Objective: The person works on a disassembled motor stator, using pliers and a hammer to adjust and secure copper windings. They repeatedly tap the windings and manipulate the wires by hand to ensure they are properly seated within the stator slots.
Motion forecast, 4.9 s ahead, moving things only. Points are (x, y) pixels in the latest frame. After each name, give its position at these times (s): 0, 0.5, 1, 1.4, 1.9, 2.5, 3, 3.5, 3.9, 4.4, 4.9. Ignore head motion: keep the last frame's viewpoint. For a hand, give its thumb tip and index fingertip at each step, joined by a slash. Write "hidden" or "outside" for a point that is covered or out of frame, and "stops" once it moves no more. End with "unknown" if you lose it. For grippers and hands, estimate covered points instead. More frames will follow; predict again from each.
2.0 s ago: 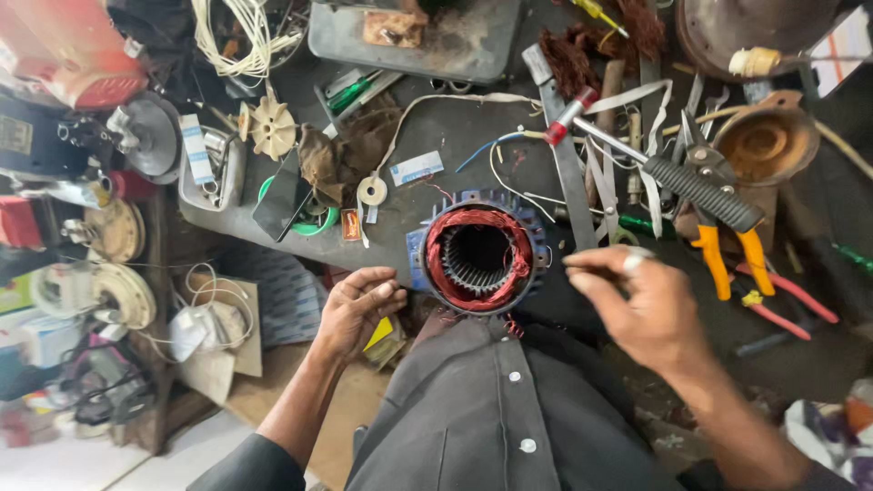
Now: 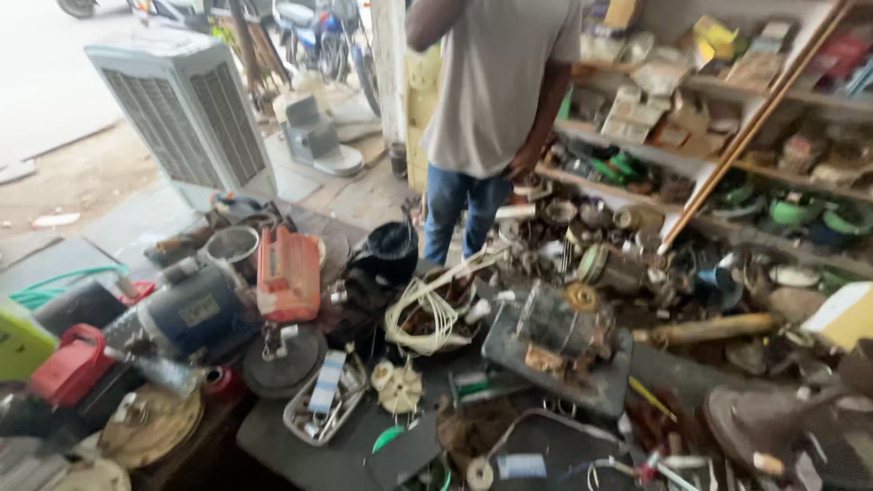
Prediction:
left hand: outside/(563, 454) outside outside outside outside outside outside outside outside outside outside
right hand: (563, 483)/(557, 469) outside outside outside outside outside outside outside outside outside outside

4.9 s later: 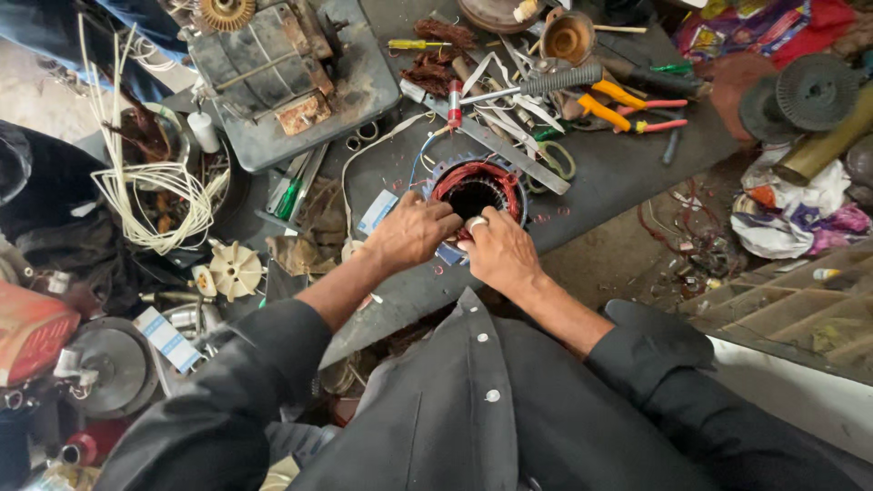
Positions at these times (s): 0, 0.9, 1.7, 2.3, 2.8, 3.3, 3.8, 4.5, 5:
blue motor stator with red copper windings: (475, 202) (477, 194) (472, 211) (487, 219) (468, 227) (489, 210) (468, 218) stops
left hand: (452, 229)/(455, 225) (474, 264)/(476, 214) (442, 286)/(419, 237) (472, 223)/(429, 199) (440, 213)/(418, 198) (463, 206)/(437, 196) (476, 268)/(466, 264) (457, 252)/(443, 247) (418, 224)/(415, 216)
right hand: (464, 237)/(473, 230) (480, 231)/(484, 223) (567, 217)/(572, 206) (527, 188)/(517, 170) (473, 200)/(456, 201) (485, 203)/(466, 210) (452, 199)/(442, 201) (410, 182)/(408, 191) (468, 150)/(456, 147)

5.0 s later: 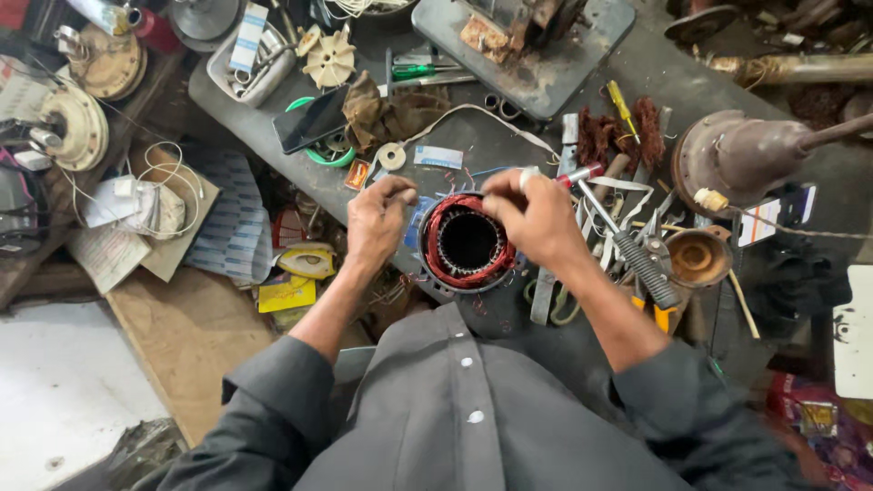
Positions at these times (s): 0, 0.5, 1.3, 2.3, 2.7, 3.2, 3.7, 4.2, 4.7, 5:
blue motor stator with red copper windings: (467, 241) (469, 242) (456, 249) (476, 220) (466, 235) (457, 230) (465, 234) (454, 240) stops
left hand: (408, 198)/(414, 191) (448, 206)/(453, 197) (428, 209)/(441, 204) (437, 199)/(443, 201) (430, 206)/(436, 198) (424, 208)/(435, 202) (417, 215)/(419, 216) (427, 196)/(422, 182) (440, 185)/(443, 177) (461, 186)/(462, 180)
right hand: (492, 204)/(491, 192) (497, 216)/(495, 201) (448, 211)/(453, 206) (476, 214)/(484, 218) (466, 213)/(470, 210) (438, 208)/(450, 220) (439, 201)/(443, 197) (476, 252)/(480, 246) (482, 173)/(481, 149) (483, 163)/(493, 140)

